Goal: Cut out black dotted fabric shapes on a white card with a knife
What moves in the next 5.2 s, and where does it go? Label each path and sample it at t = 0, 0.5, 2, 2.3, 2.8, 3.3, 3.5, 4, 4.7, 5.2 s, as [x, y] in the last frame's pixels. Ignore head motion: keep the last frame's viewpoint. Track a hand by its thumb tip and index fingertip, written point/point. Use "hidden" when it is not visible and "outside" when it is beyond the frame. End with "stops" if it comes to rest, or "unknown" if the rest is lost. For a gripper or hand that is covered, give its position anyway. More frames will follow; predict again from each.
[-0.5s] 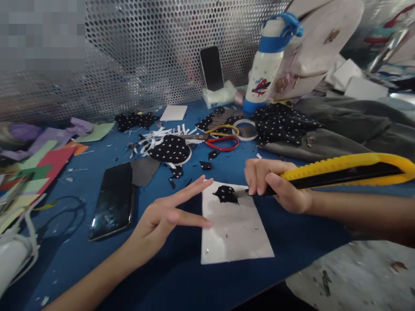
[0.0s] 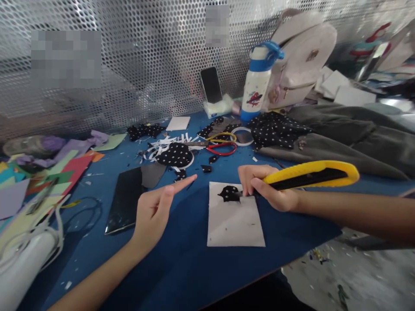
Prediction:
yellow utility knife: [302, 176] [294, 170] [290, 171] [281, 161] [264, 156] [277, 154] [270, 200] [252, 201] [242, 201] [249, 193]
white card: [234, 213] [234, 213] [234, 213] [234, 213] [234, 213] [234, 213] [234, 213] [232, 219] [242, 225] [239, 225]
rounded black dotted fabric shape: [229, 194] [229, 194] [229, 194] [229, 194] [229, 194] [229, 194] [229, 194] [222, 197] [227, 203] [229, 199]
small black dotted fabric strip: [206, 168] [206, 168] [208, 173] [215, 233] [219, 240] [223, 248] [225, 251] [239, 274] [258, 281] [232, 233]
left hand: [174, 185]/[192, 181] [204, 175]/[206, 168] [209, 172]/[208, 179] [212, 242]/[212, 246] unknown
right hand: [250, 182]/[253, 196] [251, 178]/[247, 194] [248, 181]/[245, 197] [246, 171]/[243, 190] [236, 169]/[237, 185] [244, 155]/[243, 170] [235, 183]/[230, 184] [232, 186]/[229, 188] [230, 190]/[225, 192] [232, 183]/[227, 185]

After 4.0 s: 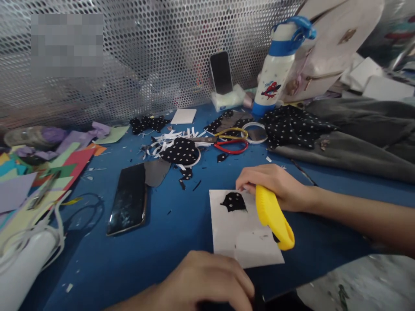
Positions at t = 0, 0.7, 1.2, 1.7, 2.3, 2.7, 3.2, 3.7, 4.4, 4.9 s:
yellow utility knife: [269, 210] [257, 208] [266, 200] [278, 200] [264, 194] [259, 204] [256, 209] stops
white card: [244, 227] [255, 234] stops
rounded black dotted fabric shape: [233, 202] [238, 209] [241, 205] [245, 208] stops
small black dotted fabric strip: [259, 301] outside [250, 251] [249, 241] [243, 221] [237, 224] [236, 228] hidden hidden hidden
left hand: outside outside [244, 231]/[249, 251] [251, 233]/[240, 242] [247, 214]/[244, 213] [239, 217]/[235, 227] [231, 218]/[230, 229] [235, 219]/[234, 226] [233, 218]/[233, 224] [226, 217]/[233, 221]
right hand: [245, 191]/[241, 193] [242, 194]/[237, 197] [246, 187]/[241, 189] [249, 189]/[241, 189] [252, 208]/[251, 204] [254, 215]/[259, 211] [256, 217]/[259, 214] [256, 217]/[260, 214] [256, 216]/[260, 213] [261, 214]/[256, 211]

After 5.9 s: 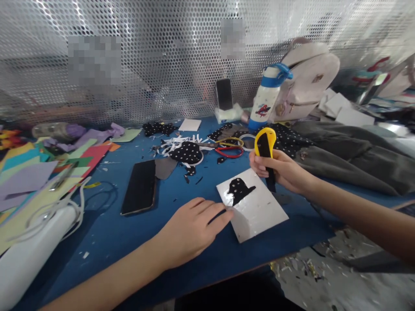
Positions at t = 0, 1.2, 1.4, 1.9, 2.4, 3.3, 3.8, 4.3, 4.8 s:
yellow utility knife: [267, 154] [220, 111] [218, 113] [221, 114] [222, 119] [228, 161] stops
white card: [252, 203] [236, 208] stops
rounded black dotted fabric shape: [237, 187] [224, 191] stops
small black dotted fabric strip: [243, 195] [230, 199] stops
left hand: [215, 223]/[234, 215] [221, 222]/[221, 182] stops
right hand: [253, 159]/[253, 164] [216, 116]/[219, 108] [217, 118]/[218, 110] [219, 119]/[220, 110] [220, 123]/[221, 115] [220, 119]/[222, 117] [225, 109]/[227, 105] [225, 105]/[227, 101] [219, 120]/[217, 120]

